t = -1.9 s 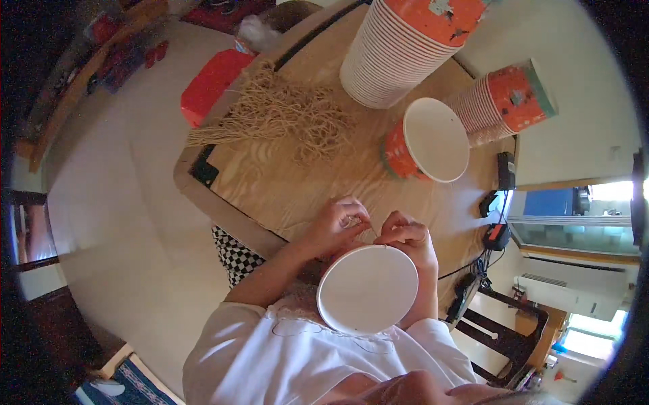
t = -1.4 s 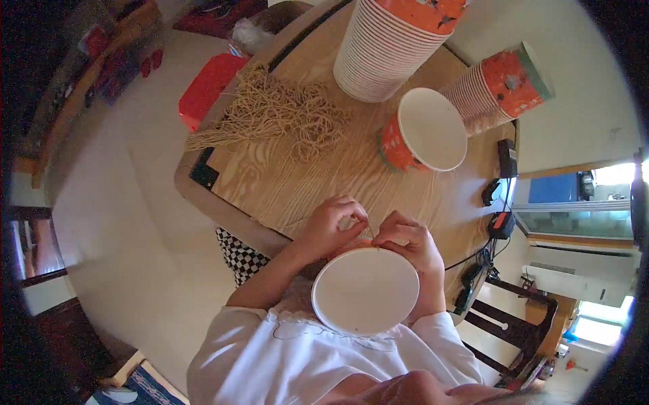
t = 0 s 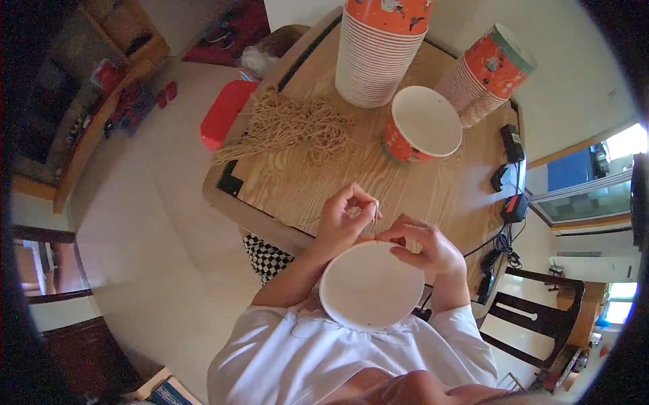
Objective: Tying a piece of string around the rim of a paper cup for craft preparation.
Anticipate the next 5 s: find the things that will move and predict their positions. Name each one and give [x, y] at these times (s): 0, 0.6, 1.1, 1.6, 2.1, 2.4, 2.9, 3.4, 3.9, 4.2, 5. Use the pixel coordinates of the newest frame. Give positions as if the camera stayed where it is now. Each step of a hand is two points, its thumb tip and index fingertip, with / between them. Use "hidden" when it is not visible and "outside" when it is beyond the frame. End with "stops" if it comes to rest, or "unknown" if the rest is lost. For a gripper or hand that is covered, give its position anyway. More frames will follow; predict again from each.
orange paper cup with white interior: [371, 285] [374, 213] [382, 243] [373, 233] [388, 261] [393, 268] [388, 261] [389, 263] [377, 257] [363, 228] [366, 232]
piece of tan twine: [374, 225] [334, 206] [340, 250] [350, 224] [377, 215] [381, 216] [390, 226] [400, 235] [372, 203] [363, 183] [381, 195]
left hand: [373, 205]/[370, 206] [263, 210]/[275, 208] [274, 252]/[277, 236] [337, 230]/[339, 230] [371, 218]/[372, 216] [377, 222]/[378, 218] [360, 236]/[358, 227] [407, 245]/[404, 221] [367, 207]/[364, 206] [357, 187]/[355, 186] [377, 199]/[375, 196]
right hand: [396, 251]/[382, 237] [418, 224]/[413, 221] [420, 258]/[424, 210] [367, 211]/[360, 201] [401, 233]/[407, 217] [388, 237]/[394, 212] [424, 227]/[429, 223] [419, 247]/[415, 233] [386, 212]/[391, 194] [376, 187]/[376, 165] [390, 200]/[395, 195]

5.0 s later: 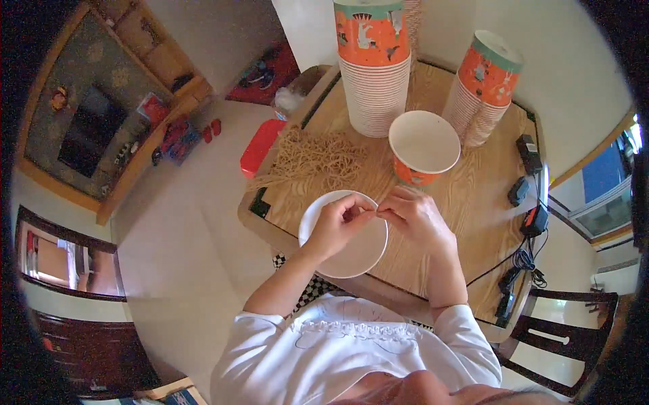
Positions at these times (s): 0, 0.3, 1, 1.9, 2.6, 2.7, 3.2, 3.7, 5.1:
left hand: [371, 214]/[370, 212] [368, 210]/[368, 209] [368, 211]/[366, 208] [368, 218]/[365, 213] [373, 216]/[369, 213] [373, 215]/[369, 212] [370, 213]/[368, 210] [363, 204]/[360, 201] [367, 207]/[363, 206]
right hand: [382, 215]/[387, 210] [378, 213]/[382, 207] [380, 214]/[381, 206] [392, 208]/[391, 204] [389, 219]/[387, 212] [388, 218]/[387, 211] [383, 211]/[379, 203] [383, 206]/[373, 195] [387, 194]/[386, 192]

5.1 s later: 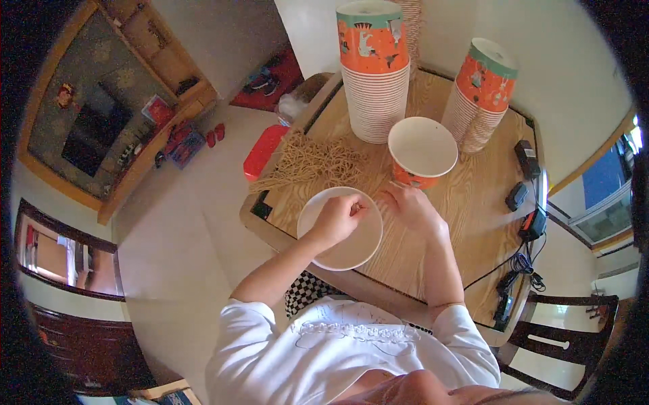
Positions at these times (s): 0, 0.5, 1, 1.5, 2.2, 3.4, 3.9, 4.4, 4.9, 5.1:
orange paper cup with white interior: [341, 230] [341, 230] [341, 230] [344, 241] [367, 270] [365, 266] [367, 267] [371, 270] [368, 266] [365, 263]
piece of tan twine: [369, 206] [373, 204] [370, 204] [368, 202] [386, 303] [391, 305] [393, 304] [394, 306] [384, 302] [383, 301]
left hand: [366, 209]/[362, 208] [363, 208]/[359, 207] [367, 207]/[362, 204] [358, 205]/[357, 197] [388, 236]/[390, 237] [386, 234]/[387, 236] [387, 234]/[388, 235] [366, 246]/[368, 242] [374, 240]/[382, 230] [375, 238]/[381, 228]
right hand: [386, 197]/[385, 195] [384, 203]/[380, 200] [381, 205]/[377, 200] [386, 204]/[387, 200] [384, 221]/[385, 218] [388, 223]/[392, 220] [393, 222]/[393, 219] [389, 229]/[388, 225] [388, 224]/[386, 221] [385, 221]/[384, 218]

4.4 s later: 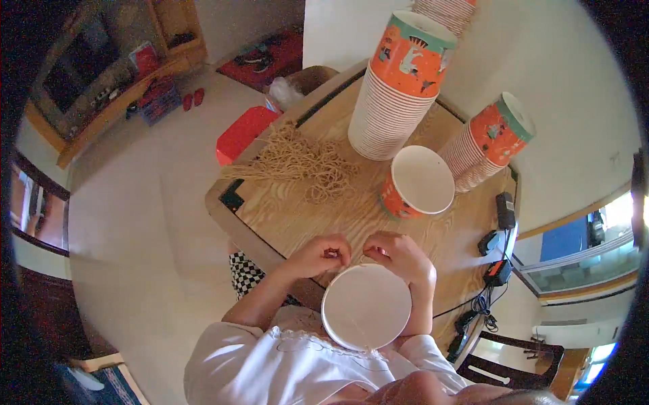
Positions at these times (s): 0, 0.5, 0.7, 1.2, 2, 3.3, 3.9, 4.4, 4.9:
piece of tan twine: [363, 332] [354, 327] [353, 326] [354, 325] [351, 323] [356, 322] [355, 302] stops
left hand: [343, 266]/[346, 263] [352, 261]/[363, 253] [354, 260]/[362, 252] [356, 260]/[354, 255] [357, 254]/[356, 254] [356, 243]/[355, 251] [356, 246]/[361, 245] stops

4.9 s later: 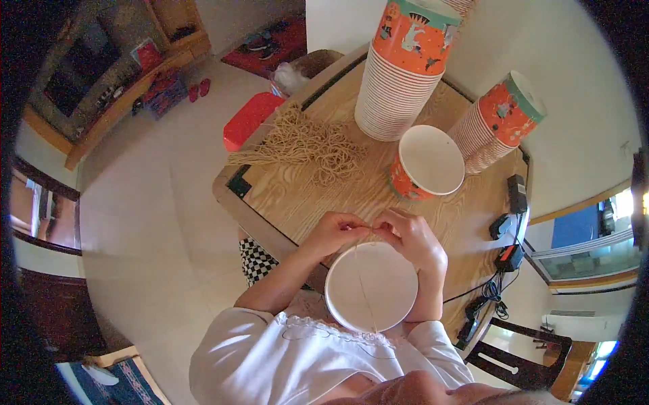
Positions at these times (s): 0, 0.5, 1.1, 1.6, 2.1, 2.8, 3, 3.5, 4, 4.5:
piece of tan twine: [363, 287] [365, 284] [363, 282] [364, 282] [366, 282] [366, 280] [365, 280] [364, 268] [363, 262] [361, 237]
left hand: [367, 232]/[368, 231] [363, 227]/[365, 226] [359, 221]/[361, 221] [363, 224]/[364, 222] [365, 223]/[364, 223] [366, 232]/[363, 216] [364, 230]/[362, 214] [361, 226]/[358, 224] [357, 228]/[354, 227] [359, 230]/[357, 222]

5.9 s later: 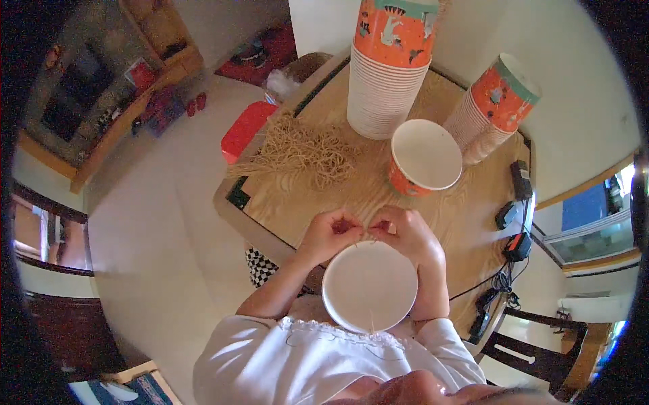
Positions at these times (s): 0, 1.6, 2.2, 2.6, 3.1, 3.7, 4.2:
orange paper cup with white interior: [369, 286] [368, 286] [372, 287] [373, 290] [370, 293] [369, 300] [364, 301]
piece of tan twine: [369, 240] [368, 242] [364, 243] [369, 275] stops
left hand: [361, 231]/[357, 227] [358, 231]/[356, 231] [360, 234]/[358, 235] [360, 231]/[355, 230] [358, 230]/[355, 226] [348, 233]/[342, 233] [363, 245]/[363, 239]
right hand: [372, 234]/[374, 224] [370, 229]/[370, 222] [364, 232]/[367, 234] [372, 224]/[369, 231] [368, 226]/[370, 238] [375, 251]/[377, 253] [372, 249]/[373, 255]

